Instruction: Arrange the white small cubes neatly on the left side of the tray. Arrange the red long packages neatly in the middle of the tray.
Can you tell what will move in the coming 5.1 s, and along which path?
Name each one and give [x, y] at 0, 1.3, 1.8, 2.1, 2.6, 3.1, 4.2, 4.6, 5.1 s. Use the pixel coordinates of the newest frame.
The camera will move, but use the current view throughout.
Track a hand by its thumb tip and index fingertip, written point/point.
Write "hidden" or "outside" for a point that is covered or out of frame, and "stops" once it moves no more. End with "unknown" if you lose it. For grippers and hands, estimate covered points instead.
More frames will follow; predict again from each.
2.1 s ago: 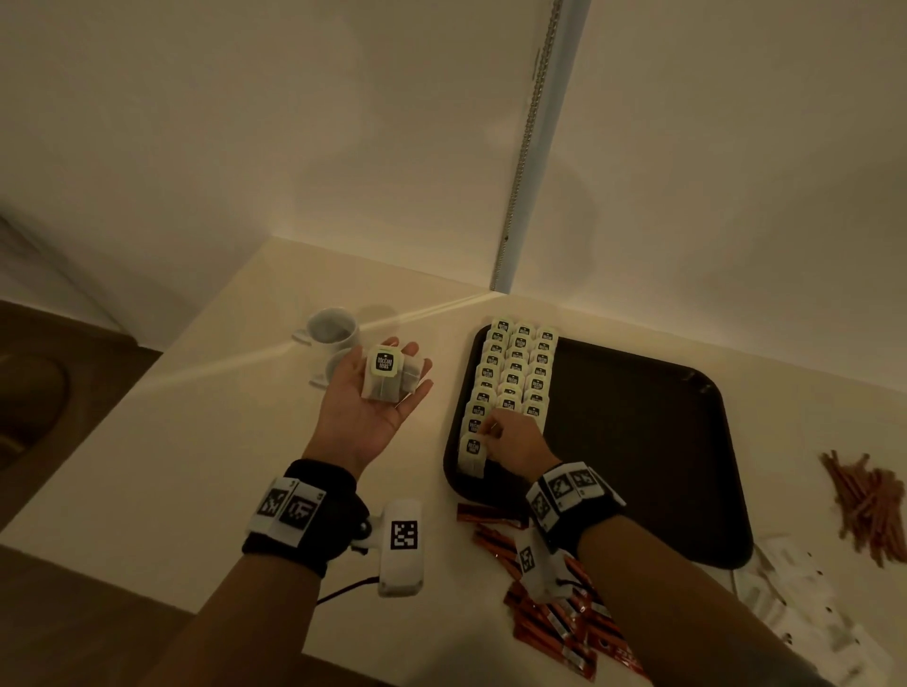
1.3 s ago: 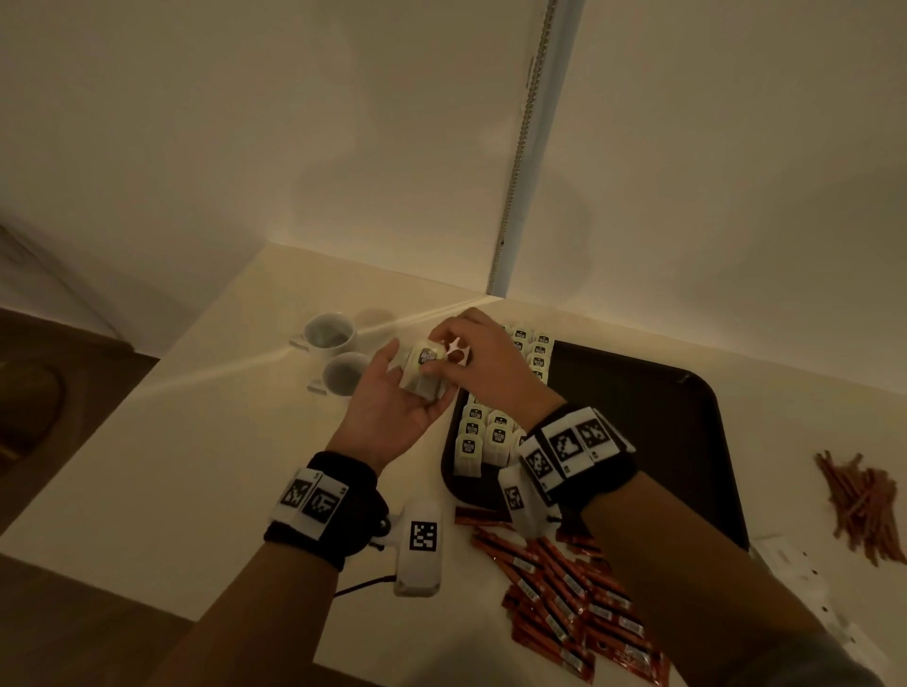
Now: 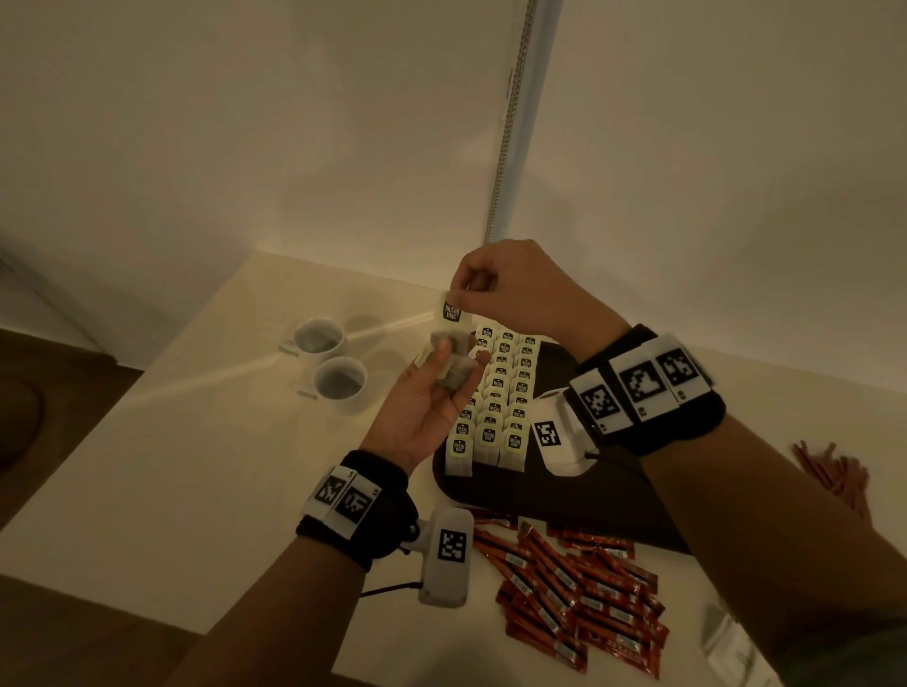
white tea bag packet: [452, 316] [489, 462] stops
white tea bag packet: [455, 370] [396, 352] [409, 361] [441, 367] [462, 286] [471, 301] [520, 477] [514, 466] [513, 466]
left hand: [446, 340]/[465, 335] [394, 344]/[409, 337] [388, 337]/[418, 341] [422, 336]/[455, 347] [459, 312]/[459, 278] [484, 328]/[492, 314] [302, 520]/[319, 511] [262, 562]/[280, 554] [262, 596]/[279, 587]
right hand: [446, 292]/[453, 296] [495, 445]/[492, 441] [495, 437]/[492, 436] [459, 344]/[454, 343] [482, 271]/[477, 261] [469, 268]/[462, 263] [526, 462]/[522, 457] [522, 448]/[519, 444] [553, 573]/[558, 536]

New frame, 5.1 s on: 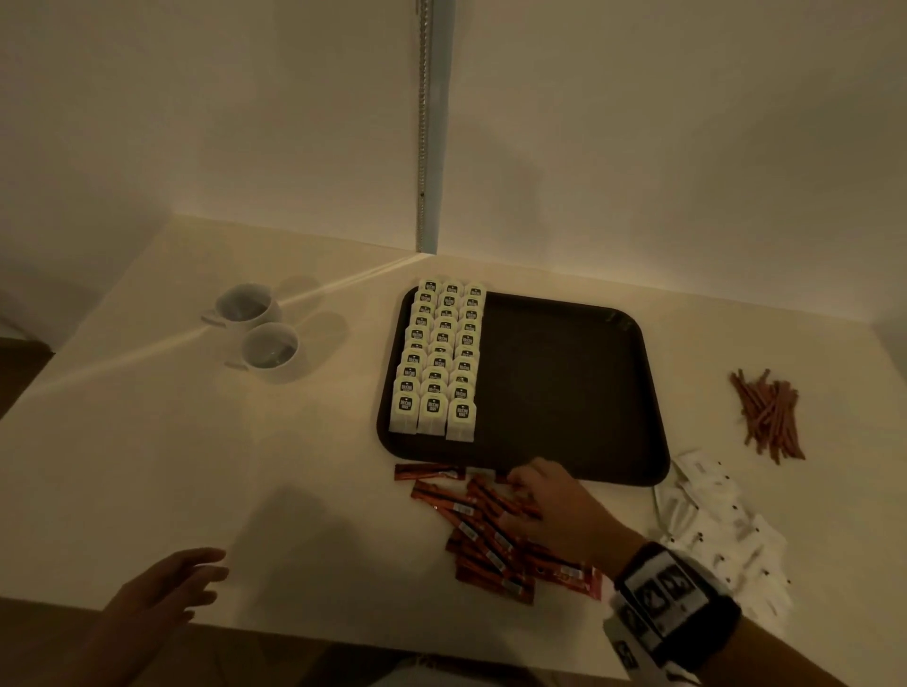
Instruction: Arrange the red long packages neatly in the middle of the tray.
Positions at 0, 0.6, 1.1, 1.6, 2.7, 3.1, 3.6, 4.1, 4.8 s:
bunch of red Nescafe sticks: hidden [516, 503] [489, 499] [468, 379] [479, 290] [463, 302] [458, 268] [463, 266] [408, 299]
red Nescafe stick: hidden hidden hidden hidden hidden [522, 267] [505, 280] [511, 282] [522, 308]
red Nescafe stick: hidden [438, 509] [410, 520] stops
left hand: [201, 573]/[219, 562] [203, 597]/[223, 585] [218, 551]/[239, 544] [438, 379]/[444, 363] [482, 267]/[508, 280] [484, 267]/[494, 287] [486, 276]/[485, 257] [492, 272]/[489, 273] [418, 289]/[423, 286]
right hand: [496, 517]/[504, 482] [465, 524]/[473, 489] [475, 519]/[471, 501] [489, 425]/[479, 412] [485, 288]/[494, 277] [506, 283]/[501, 277] [520, 299]/[514, 287] [536, 288]/[532, 274] [544, 313]/[548, 308]

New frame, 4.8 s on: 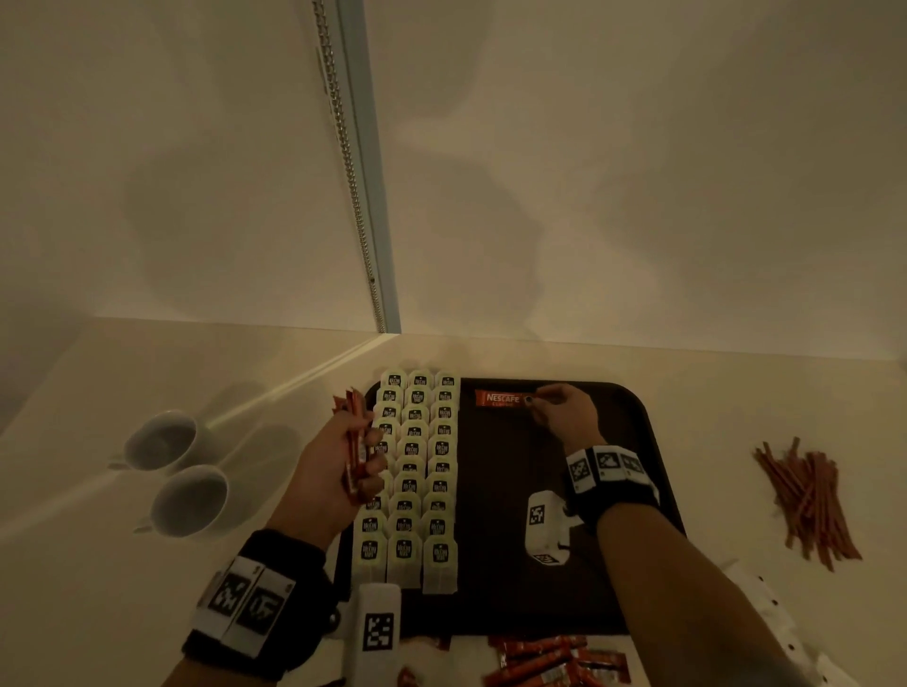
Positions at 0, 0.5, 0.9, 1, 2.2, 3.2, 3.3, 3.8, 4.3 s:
bunch of red Nescafe sticks: [356, 436] [374, 432] [395, 399] [396, 395] [364, 379] [358, 412] [359, 412] [370, 415] [381, 395]
red Nescafe stick: hidden hidden [435, 414] [436, 405] [440, 392] [494, 406] [494, 407] [493, 409] hidden
left hand: [368, 420]/[374, 417] [385, 422]/[398, 417] [416, 409]/[420, 405] [422, 404]/[424, 397] [399, 370]/[407, 384] [362, 403]/[382, 405] [364, 404]/[383, 405] [374, 408]/[394, 405] [423, 415]/[415, 391]
right hand: [531, 402]/[535, 394] [519, 397]/[533, 394] [454, 360]/[443, 375] [437, 378]/[431, 389] [479, 391]/[469, 379] [526, 404]/[529, 397] [527, 404]/[531, 398] [524, 403]/[532, 398] [443, 400]/[437, 396]

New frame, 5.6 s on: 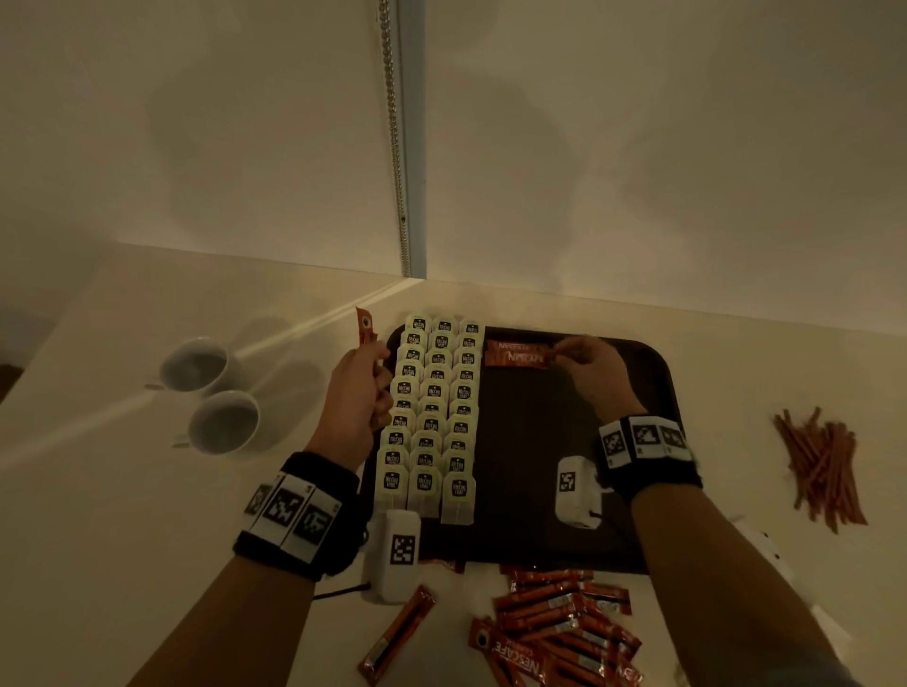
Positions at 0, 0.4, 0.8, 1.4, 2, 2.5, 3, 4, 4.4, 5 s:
bunch of red Nescafe sticks: [370, 347] [371, 349] [388, 362] [413, 348] hidden hidden hidden hidden hidden hidden
red Nescafe stick: hidden hidden hidden hidden [462, 342] [449, 360] [461, 359] [517, 369] [515, 367] hidden
red Nescafe stick: hidden hidden hidden hidden [375, 327] [398, 319] [378, 328] [391, 349] [410, 353] [454, 357]
left hand: [382, 345]/[388, 355] [377, 353]/[379, 364] [387, 356]/[407, 352] [427, 362]/[431, 354] [430, 334]/[436, 328] [447, 349]/[442, 333] [434, 346]/[434, 340] [386, 347]/[414, 357] [392, 375]/[415, 351] [433, 364]/[449, 346]
right hand: [557, 356]/[556, 346] [541, 364]/[545, 355] [541, 364]/[546, 354] [528, 334]/[532, 336] [484, 346]/[482, 324] [464, 362]/[456, 352] [494, 357]/[482, 344] [541, 371]/[544, 360] [539, 370]/[544, 358] [481, 356]/[466, 346]

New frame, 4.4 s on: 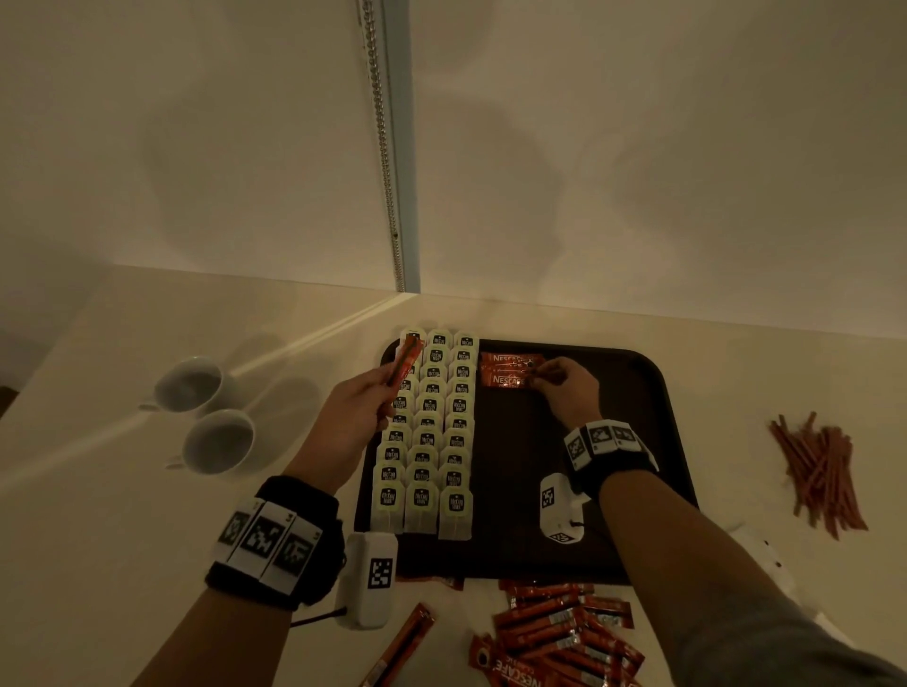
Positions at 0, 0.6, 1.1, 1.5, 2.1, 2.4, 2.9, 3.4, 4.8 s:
red Nescafe stick: [404, 368] [447, 370] [446, 383] [452, 375] [526, 403] [515, 393] [513, 393] [514, 404] [514, 404]
bunch of red Nescafe sticks: hidden hidden hidden hidden hidden hidden hidden [552, 655] [530, 651]
left hand: [387, 390]/[409, 366] [426, 380]/[442, 361] [438, 374]/[437, 362] [434, 374]/[434, 358] [300, 490]/[318, 479] [242, 560]/[263, 550] [227, 573]/[247, 560] [208, 632]/[233, 622] outside
right hand: [534, 382]/[538, 370] [474, 370]/[459, 360] [468, 386]/[461, 371] [487, 373]/[474, 360] [552, 407]/[550, 396] [541, 393]/[542, 382] [537, 393]/[543, 381] [510, 544]/[503, 517] [507, 670]/[532, 634]

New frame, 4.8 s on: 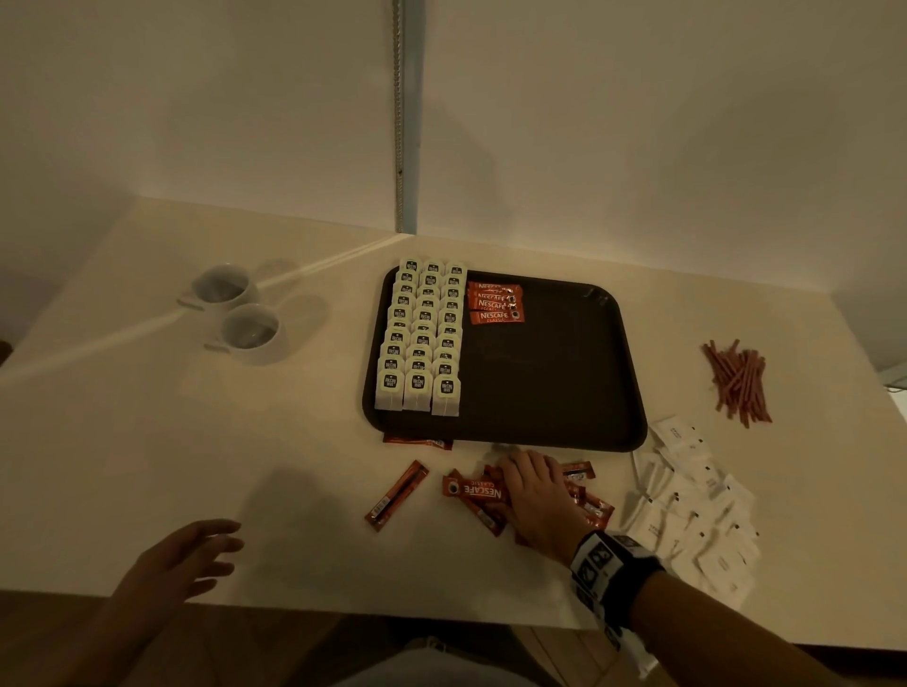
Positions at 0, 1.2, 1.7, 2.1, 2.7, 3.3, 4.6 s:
bunch of red Nescafe sticks: [503, 489] [478, 384] [482, 256] [473, 270] [471, 285] [438, 250] [381, 263]
red Nescafe stick: hidden hidden hidden hidden hidden [487, 269] [510, 286]
left hand: [219, 544]/[239, 537] [483, 394]/[481, 383] [458, 250]/[463, 266] [456, 245]/[479, 253] [475, 266]/[490, 265] [471, 258]/[466, 254] [403, 258]/[405, 262]
right hand: [485, 501]/[505, 490] [481, 391]/[476, 368] [478, 255]/[480, 259] [462, 244]/[453, 237] [480, 256]/[477, 262] [505, 257]/[503, 249] [541, 290]/[538, 282]

